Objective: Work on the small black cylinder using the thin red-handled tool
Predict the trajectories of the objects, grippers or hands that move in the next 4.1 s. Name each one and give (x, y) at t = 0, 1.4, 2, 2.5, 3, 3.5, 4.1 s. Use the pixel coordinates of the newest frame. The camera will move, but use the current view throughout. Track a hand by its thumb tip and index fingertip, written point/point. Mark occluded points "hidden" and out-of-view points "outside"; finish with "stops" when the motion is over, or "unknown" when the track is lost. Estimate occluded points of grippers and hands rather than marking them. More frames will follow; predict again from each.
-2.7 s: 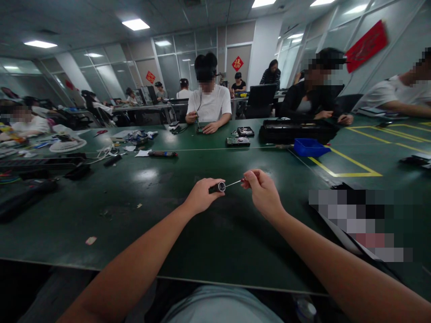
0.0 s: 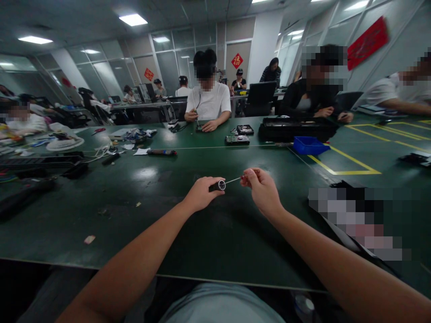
thin red-handled tool: (241, 178) (239, 178) (241, 178) (237, 182) (239, 182) (237, 183) (236, 185)
left hand: (224, 192)/(226, 181) (222, 192)/(224, 181) (221, 192)/(225, 181) (219, 193)/(226, 184) (219, 186)/(218, 177) (226, 196)/(226, 184) (223, 197)/(223, 195)
right hand: (247, 169)/(244, 174) (245, 170)/(241, 174) (248, 169)/(245, 173) (240, 177)/(237, 179) stops

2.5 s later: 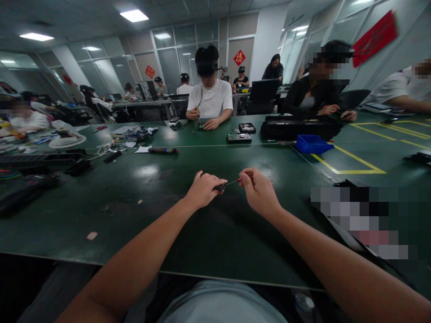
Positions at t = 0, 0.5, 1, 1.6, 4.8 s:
small black cylinder with silver rim: (220, 188) (215, 179) (218, 189) (219, 191) hidden
left hand: (220, 191)/(227, 182) (221, 184)/(220, 176) (227, 194)/(227, 182) (224, 195)/(224, 194) unknown

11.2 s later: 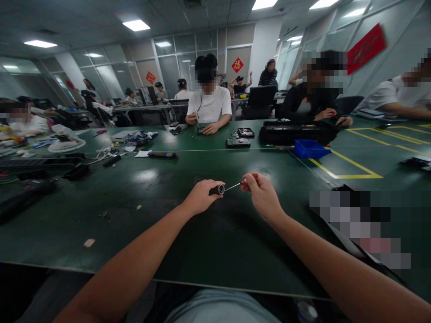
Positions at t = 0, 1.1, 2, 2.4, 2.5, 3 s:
small black cylinder with silver rim: (218, 190) (217, 189) (208, 178) (208, 180) (215, 186) (219, 191)
left hand: (222, 196)/(226, 185) (222, 196)/(225, 185) (214, 180)/(215, 174) (220, 179)/(217, 182) (223, 189)/(224, 188) (226, 196)/(223, 194)

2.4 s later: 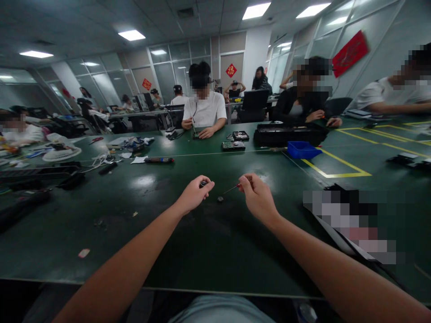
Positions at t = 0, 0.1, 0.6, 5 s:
small black cylinder with silver rim: (203, 184) (211, 190) (214, 194) (117, 180)
thin red-handled tool: (237, 186) (238, 186) (238, 186) (233, 194)
left hand: (214, 183)/(212, 186) (218, 192)/(219, 191) (221, 199)/(219, 197) (118, 177)/(121, 171)
right hand: (242, 177)/(239, 183) (242, 177)/(239, 182) (243, 177)/(239, 182) (233, 184)/(233, 189)

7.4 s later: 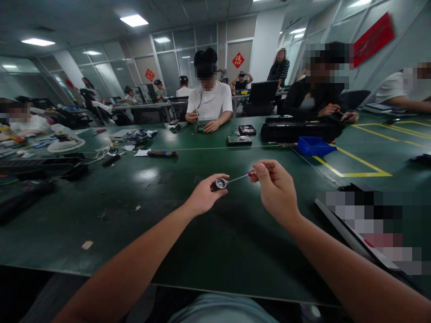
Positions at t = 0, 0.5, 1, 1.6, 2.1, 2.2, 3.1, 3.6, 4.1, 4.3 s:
thin red-handled tool: (250, 173) (243, 181) (243, 184) (242, 183) (247, 180) (247, 179) (242, 183) (240, 184) (242, 182) (243, 179)
right hand: (258, 165)/(253, 169) (245, 174)/(246, 178) (246, 177)/(243, 180) (248, 175)/(245, 175) (253, 168)/(250, 176) (254, 168)/(251, 175) (244, 174)/(249, 185) (244, 177)/(241, 183) (247, 175)/(243, 175) (251, 171)/(246, 174)

